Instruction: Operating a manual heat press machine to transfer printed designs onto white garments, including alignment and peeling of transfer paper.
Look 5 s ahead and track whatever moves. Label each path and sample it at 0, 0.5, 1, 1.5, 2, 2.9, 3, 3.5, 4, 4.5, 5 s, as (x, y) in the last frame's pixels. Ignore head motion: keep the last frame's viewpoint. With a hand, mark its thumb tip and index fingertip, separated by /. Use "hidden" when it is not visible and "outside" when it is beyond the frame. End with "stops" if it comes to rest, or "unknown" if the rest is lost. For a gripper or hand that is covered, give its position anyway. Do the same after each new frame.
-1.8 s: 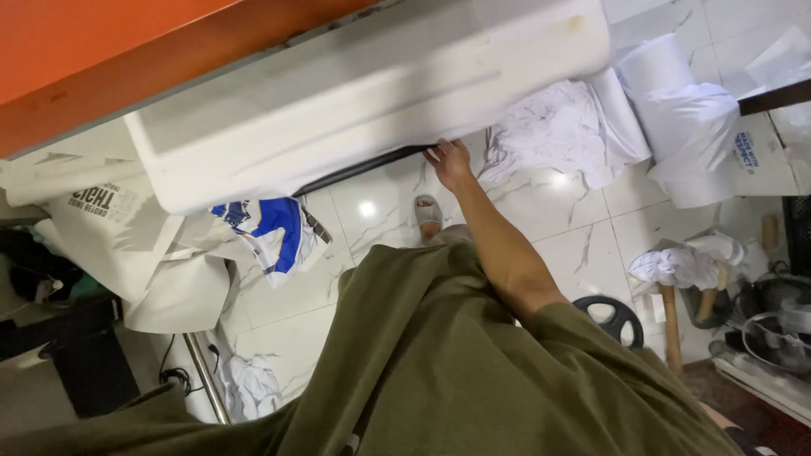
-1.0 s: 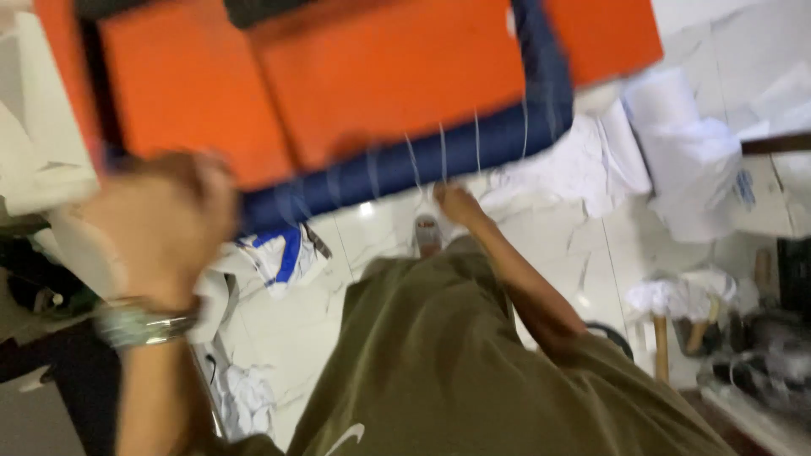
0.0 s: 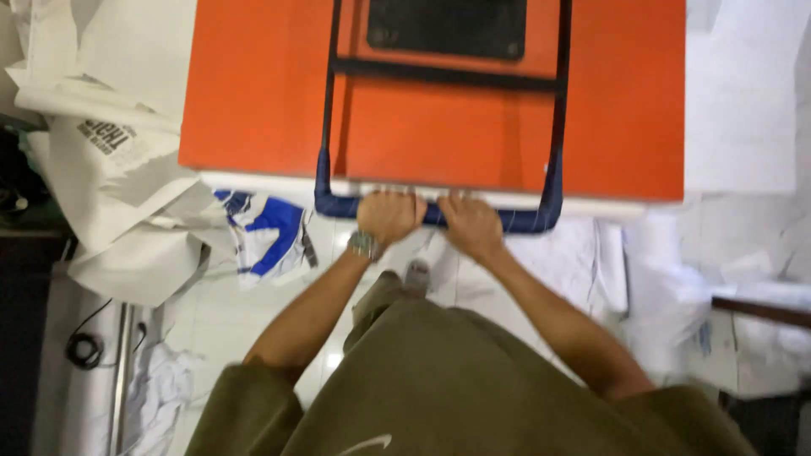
orange heat press top with blue-wrapped lever handle: (446, 76) (431, 102) (435, 103) stops
left hand: (418, 205)/(406, 214) (420, 210)/(404, 214) (372, 205)/(356, 214) (371, 203)/(357, 214) (367, 200)/(354, 214) stops
right hand: (445, 226)/(443, 206) (438, 236)/(439, 211) (467, 235)/(485, 219) (502, 207)/(508, 204) (501, 211)/(507, 213) (499, 213)/(507, 220) stops

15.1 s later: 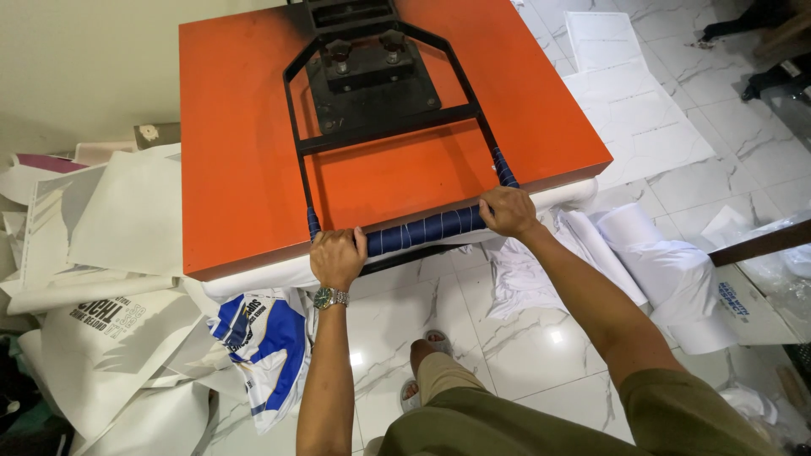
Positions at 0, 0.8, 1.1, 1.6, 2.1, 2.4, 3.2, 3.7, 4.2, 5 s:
right hand: (476, 201)/(485, 208) (477, 201)/(487, 208) (479, 201)/(487, 208) (478, 201)/(486, 207) (479, 201)/(487, 208) (479, 201)/(487, 208) (479, 201)/(487, 208) (479, 201)/(486, 209) (479, 201)/(488, 209) (445, 225)/(470, 213)

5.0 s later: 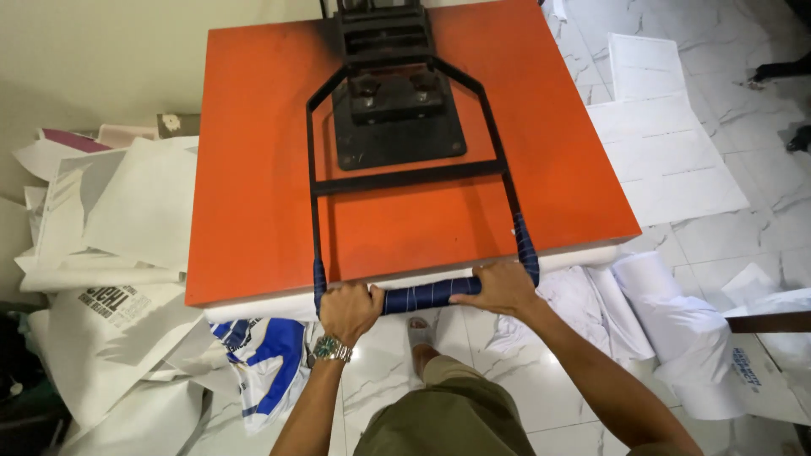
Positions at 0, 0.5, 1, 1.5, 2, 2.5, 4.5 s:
orange heat press top with blue-wrapped lever handle: (408, 176) (404, 150) (397, 136) (216, 241) stops
white padded sliding press tray: (418, 286) (418, 286) (410, 295) (429, 270) (441, 290) (456, 357) (443, 346)
transfer paper sheet: hidden hidden hidden (398, 254) (398, 254) (398, 315) hidden
left hand: (374, 289)/(361, 304) (427, 320)/(430, 321) (398, 331)/(390, 305) (406, 363)/(394, 330) (304, 429)/(304, 417) outside unknown
right hand: (451, 300)/(478, 284) (462, 287)/(506, 278) (489, 277)/(518, 256) (415, 361)/(408, 329) outside/(425, 442) outside outside

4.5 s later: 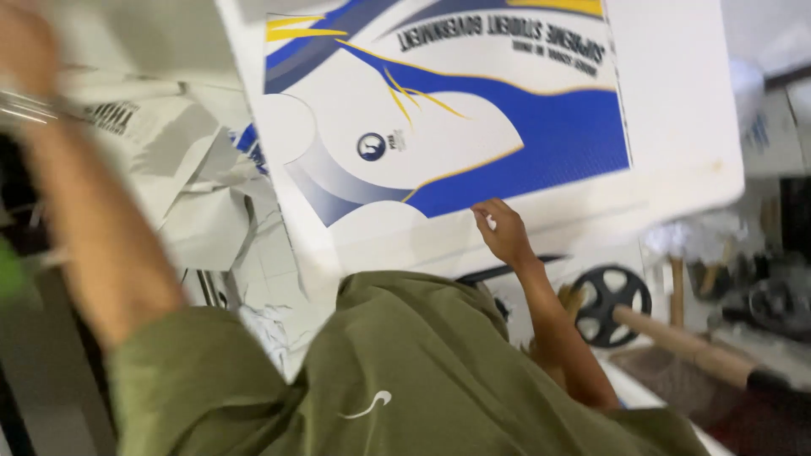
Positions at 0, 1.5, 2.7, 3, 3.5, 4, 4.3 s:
long white fabric with blue and yellow print: (456, 114) (308, 112) (264, 129) (255, 132) (227, 109) (316, 117) (445, 90)
right hand: (477, 213)/(472, 208) (194, 14)/(201, 18) (143, 31)/(138, 32) (134, 38)/(126, 37) (179, 56)/(184, 40) (204, 78)/(201, 61) (341, 112)/(337, 105)

